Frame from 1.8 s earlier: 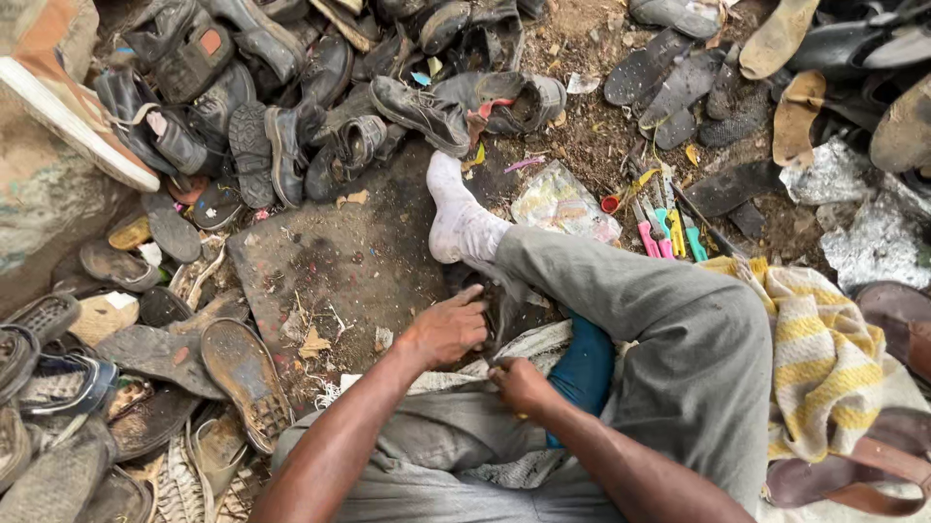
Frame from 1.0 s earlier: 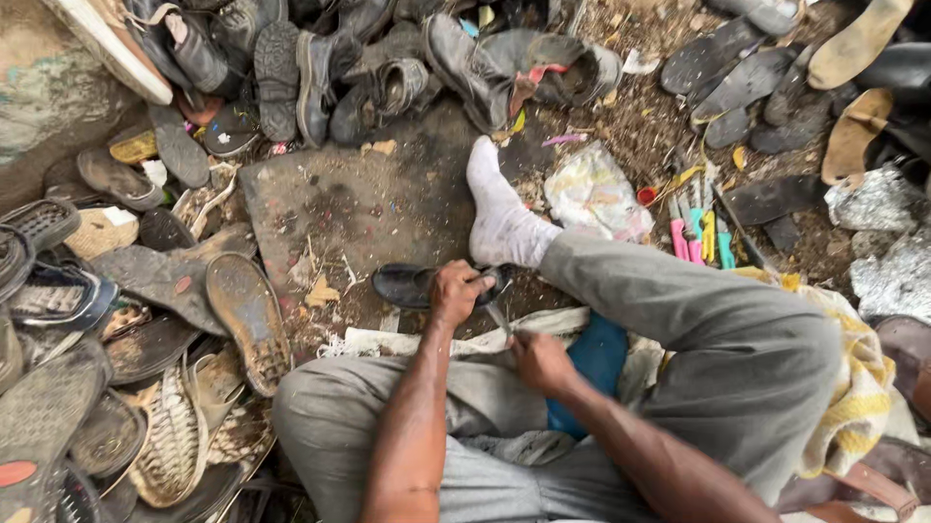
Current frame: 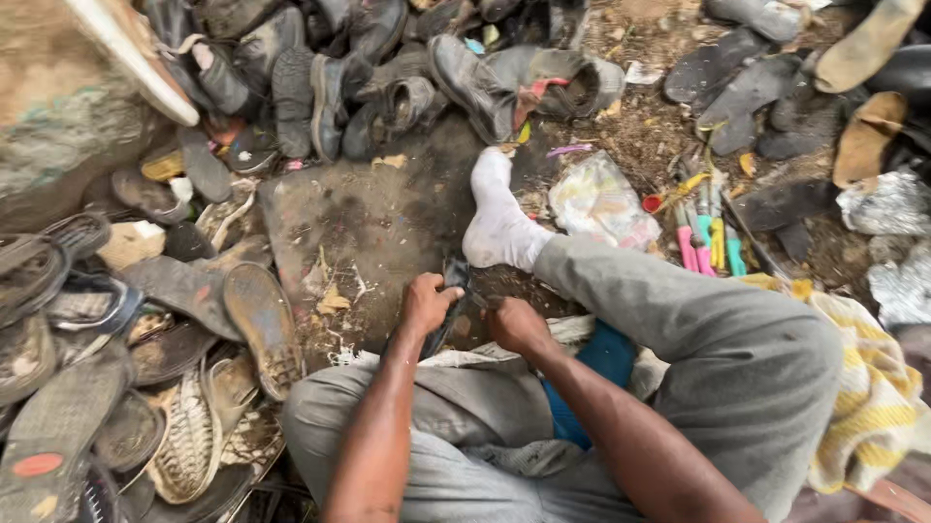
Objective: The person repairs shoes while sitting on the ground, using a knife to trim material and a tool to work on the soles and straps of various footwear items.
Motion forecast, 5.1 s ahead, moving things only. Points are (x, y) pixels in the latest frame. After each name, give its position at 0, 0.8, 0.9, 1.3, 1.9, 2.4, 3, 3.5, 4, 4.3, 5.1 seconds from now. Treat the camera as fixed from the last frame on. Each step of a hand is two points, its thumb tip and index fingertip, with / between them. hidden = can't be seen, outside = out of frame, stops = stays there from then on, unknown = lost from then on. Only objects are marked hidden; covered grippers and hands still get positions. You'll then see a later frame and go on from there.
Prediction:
yellow-handled knife: (482, 302) (466, 294) (471, 294) (470, 320) (468, 361) (428, 268) (523, 148) (668, 279) (486, 307) (459, 305) (476, 368)
black slip-on shoe: (445, 302) (417, 296) (422, 300) (423, 296) (415, 296) (390, 330) (406, 312) (431, 285) (426, 276) (432, 284) (445, 304)
left hand: (457, 285)/(440, 293) (449, 275)/(435, 284) (450, 275)/(437, 284) (437, 267)/(427, 285) (409, 272)/(412, 267) (415, 321)/(418, 322) (426, 314)/(422, 311) (444, 307)/(439, 297) (437, 285)/(432, 296) (434, 285)/(428, 301) (424, 289)/(431, 285)
right hand: (484, 312)/(489, 317) (468, 307)/(472, 304) (469, 304)/(472, 302) (463, 320)/(469, 317) (473, 361)/(480, 354) (437, 271)/(440, 269) (553, 155)/(558, 150) (681, 301)/(672, 303) (501, 324)/(498, 311) (478, 327)/(466, 306) (492, 376)/(492, 367)

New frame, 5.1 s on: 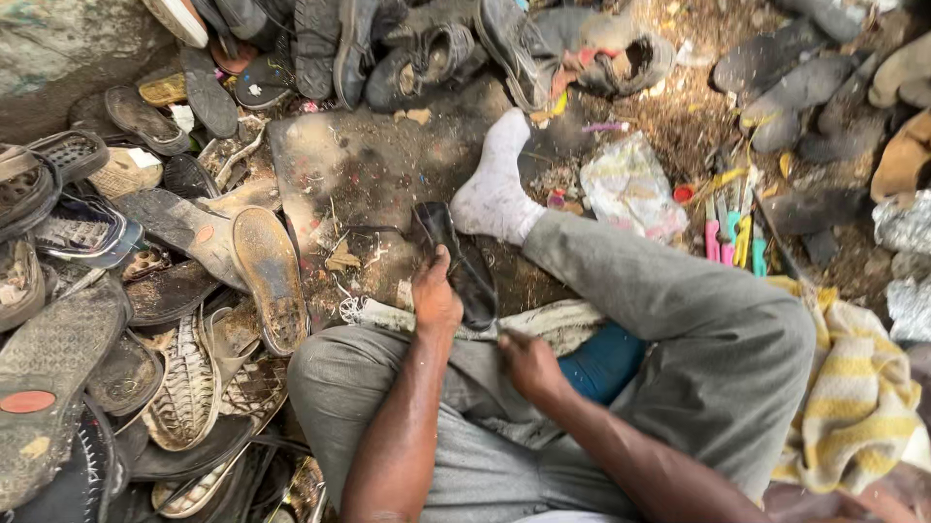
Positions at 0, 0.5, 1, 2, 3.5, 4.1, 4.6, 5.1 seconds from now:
yellow-handled knife: (486, 336) (475, 344) (440, 329) (477, 250) (553, 247) (559, 232) (503, 275) (500, 255)
black slip-on shoe: (460, 269) (443, 271) (371, 269) (415, 279) hidden (157, 236) hidden hidden
small dusty black lace-up shoe: (420, 67) (420, 67) (420, 67) (420, 67) (420, 67) (420, 67) (402, 54) (416, 231)
left hand: (440, 252)/(447, 248) (424, 257)/(437, 259) (387, 257)/(342, 262) (451, 267)/(448, 270) (504, 228)/(477, 218) (221, 287)/(225, 268) (462, 30)/(434, 44) (415, 284)/(407, 282)
right hand: (502, 345)/(502, 336) (475, 355)/(468, 355) (466, 364)/(458, 333) (499, 274)/(486, 250) (567, 273)/(564, 252) (575, 268)/(565, 249) (517, 291)/(515, 276) (515, 278)/(512, 263)

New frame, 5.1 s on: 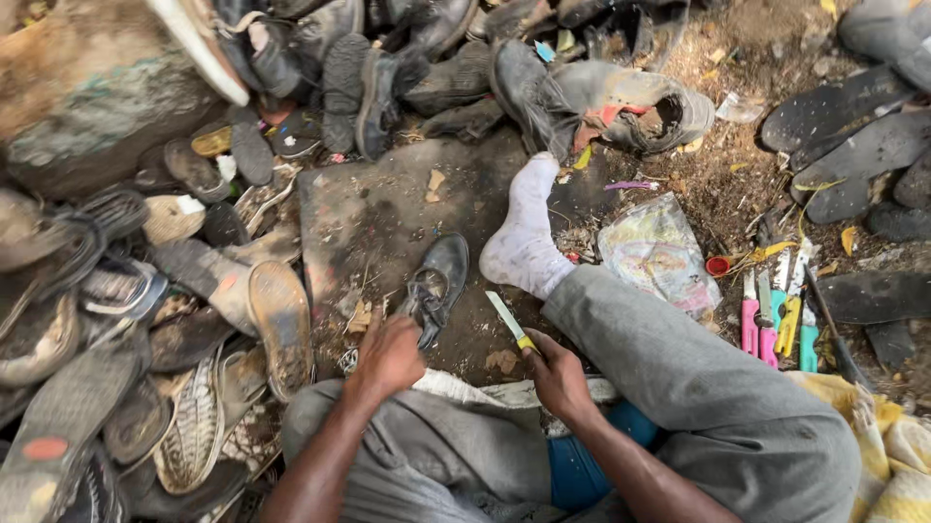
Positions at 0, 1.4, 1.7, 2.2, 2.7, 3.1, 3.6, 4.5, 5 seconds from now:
yellow-handled knife: (512, 324) (492, 324) (487, 322) (479, 337) (488, 388) (503, 394) (502, 394) (533, 370) (535, 365)
small dusty black lace-up shoe: (433, 288) (455, 288) (462, 283) (470, 286) (479, 306) (496, 312) (506, 318) (543, 316) (503, 322)
left hand: (424, 345)/(417, 340) (465, 314)/(452, 304) (468, 312)/(455, 302) (466, 309)/(461, 300) (475, 306)/(474, 298) (477, 302)/(488, 301) (498, 361)/(501, 349) (558, 301)/(558, 298) (527, 342)/(517, 344)
right hand: (524, 351)/(525, 332) (507, 354)/(504, 320) (498, 346)/(494, 327) (482, 359)/(481, 339) (492, 400)/(487, 376) (503, 418)/(507, 397) (505, 411)/(510, 393) (523, 389)/(532, 381) (532, 379)/(539, 365)

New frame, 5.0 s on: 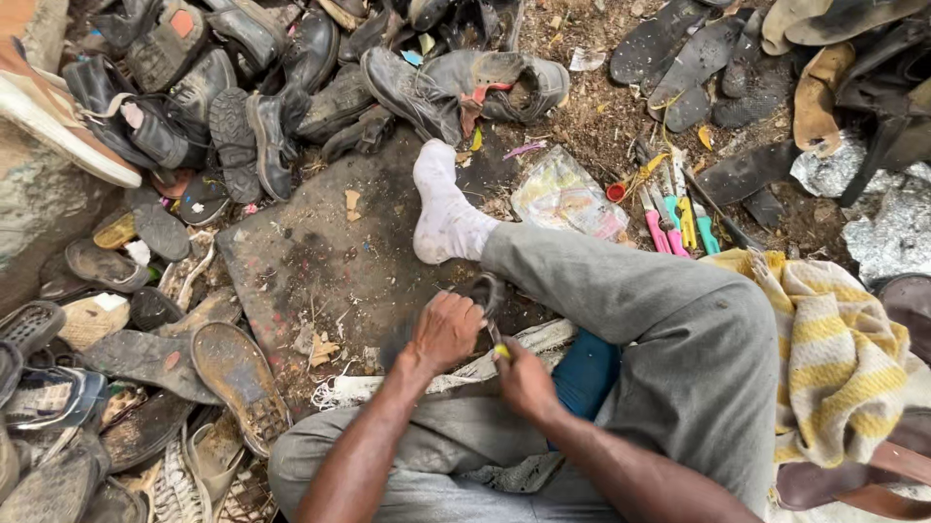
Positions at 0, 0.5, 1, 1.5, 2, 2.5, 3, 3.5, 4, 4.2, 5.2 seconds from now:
yellow-handled knife: (496, 341) (468, 316) (476, 354) (467, 336) (461, 323) (486, 382) (523, 395) (449, 283) (432, 304) (426, 252) hidden
small dusty black lace-up shoe: (454, 312) (431, 322) (429, 307) (432, 302) (428, 293) (439, 314) (441, 332) (430, 338) (423, 339) (423, 336) (429, 320)
left hand: (479, 320)/(471, 325) (449, 296)/(446, 300) (433, 290)/(430, 295) (452, 339)/(433, 339) (448, 326)/(441, 328) (442, 329)/(446, 331) (395, 347)/(413, 355) (389, 343)/(406, 343) (382, 344)/(398, 340) (385, 338)/(402, 338) (436, 344)/(429, 347)
right hand: (497, 354)/(500, 341) (479, 339)/(475, 320) (481, 365)/(476, 351) (478, 349)/(472, 331) (462, 338)/(464, 322) (491, 390)/(488, 377) (519, 403)/(521, 382) (459, 316)/(467, 313) (446, 322)/(452, 309) (444, 270)/(447, 271) (451, 325)/(454, 326)

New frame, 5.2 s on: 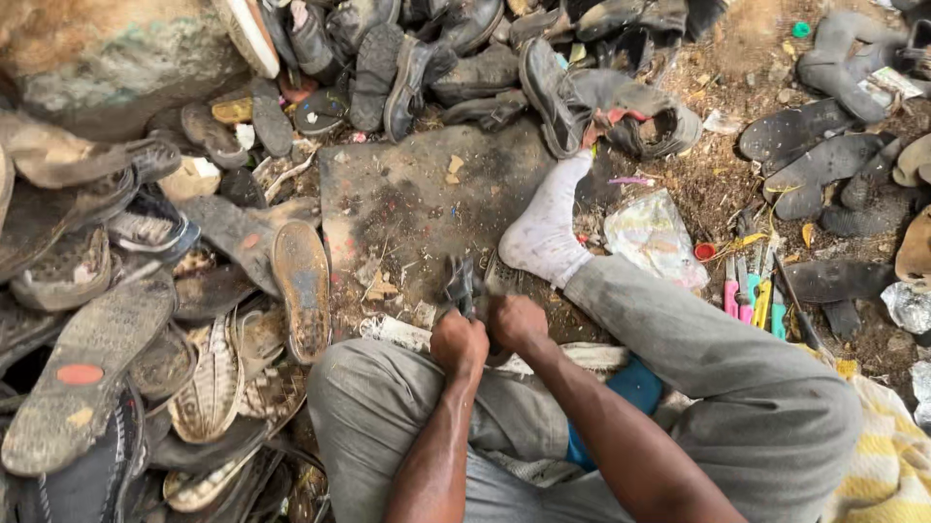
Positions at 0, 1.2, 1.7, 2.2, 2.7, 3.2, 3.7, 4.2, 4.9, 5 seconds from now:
yellow-handled knife: hidden (518, 332) (544, 279) (517, 311) (525, 289) (560, 296) (537, 337) (506, 321) (491, 313) (493, 320)
dusty black thick-soled shoe: (554, 96) (554, 96) (554, 96) (554, 96) (470, 127) (473, 250) (482, 258) (446, 275) (463, 267) (467, 266)
left hand: (471, 320)/(463, 321) (667, 288)/(624, 217) (467, 311)/(462, 327) (504, 160)/(490, 148) (446, 157)/(436, 159) (469, 285)/(452, 275) (487, 308)/(478, 291) (456, 302)/(455, 305) (463, 296)/(464, 304) (464, 296)/(467, 302)
right hand: (493, 307)/(492, 309) (542, 351)/(534, 330) (560, 305)/(560, 285) (537, 335)/(531, 314) (541, 316)/(535, 300) (571, 323)/(569, 306) (559, 374)/(556, 345) (523, 341)/(525, 318) (509, 346)/(509, 318) (515, 351)/(512, 327)

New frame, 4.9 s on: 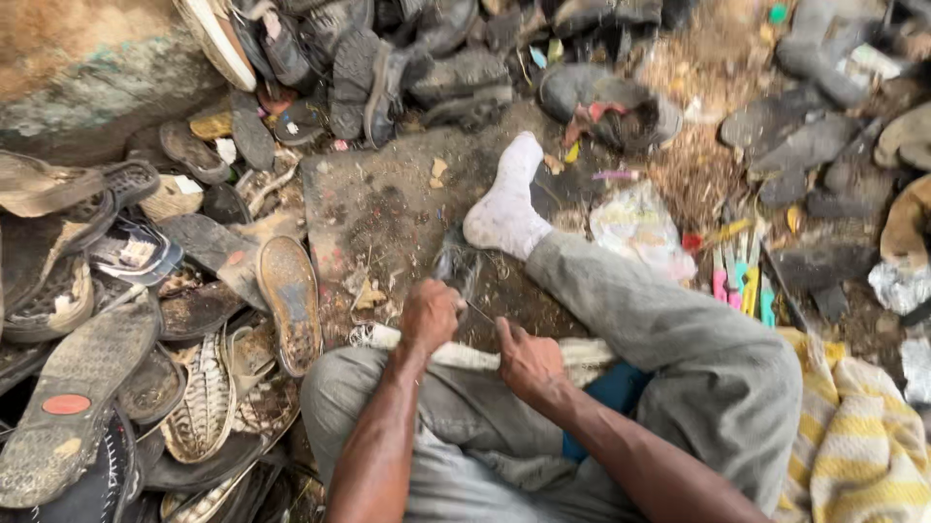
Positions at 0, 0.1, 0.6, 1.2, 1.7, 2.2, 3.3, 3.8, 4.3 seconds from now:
yellow-handled knife: (483, 315) (485, 321) (505, 333) (507, 337) (508, 328) (511, 344) hidden (516, 352) (526, 367)
dusty black thick-soled shoe: (454, 270) (457, 270) (466, 278) (484, 279) (494, 275) (501, 294) (472, 310) (508, 301) (499, 281)
left hand: (455, 299)/(457, 306) (456, 299)/(459, 304) (484, 307)/(478, 305) (494, 294)/(497, 294) (489, 285)/(493, 283) (489, 304)/(502, 287) (513, 288)/(493, 298) (527, 306)/(506, 281) (516, 271)/(503, 274)
right hand: (501, 347)/(500, 319) (508, 351)/(504, 328) (509, 343)/(510, 342) (511, 351)/(513, 347) (509, 337)/(511, 333) (509, 347)/(513, 336) (515, 340)/(512, 330) (516, 362)/(514, 359) (531, 372)/(533, 374)

